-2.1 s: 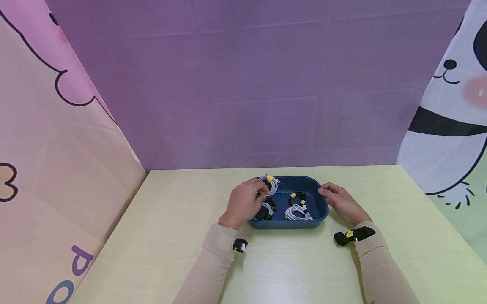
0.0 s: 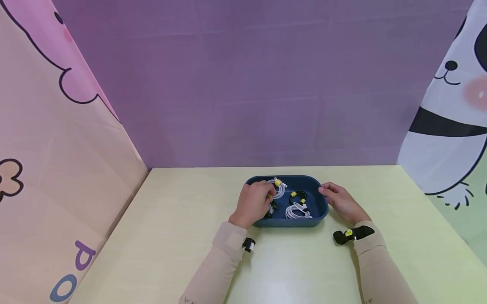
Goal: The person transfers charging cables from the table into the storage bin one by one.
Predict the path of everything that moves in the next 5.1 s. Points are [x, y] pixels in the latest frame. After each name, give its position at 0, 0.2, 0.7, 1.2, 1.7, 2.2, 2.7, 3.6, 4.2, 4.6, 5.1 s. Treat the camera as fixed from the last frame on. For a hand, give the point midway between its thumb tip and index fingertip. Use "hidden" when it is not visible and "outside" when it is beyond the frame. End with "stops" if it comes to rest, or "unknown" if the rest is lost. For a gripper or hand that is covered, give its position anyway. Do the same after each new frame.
coiled white charging cable with yellow ties: [276, 188] [276, 188] [278, 189] [282, 192] [284, 196] stops
left hand: [266, 195] [266, 194] [267, 196] [270, 197] [273, 199] [273, 201] [275, 201] [250, 182] [242, 183] stops

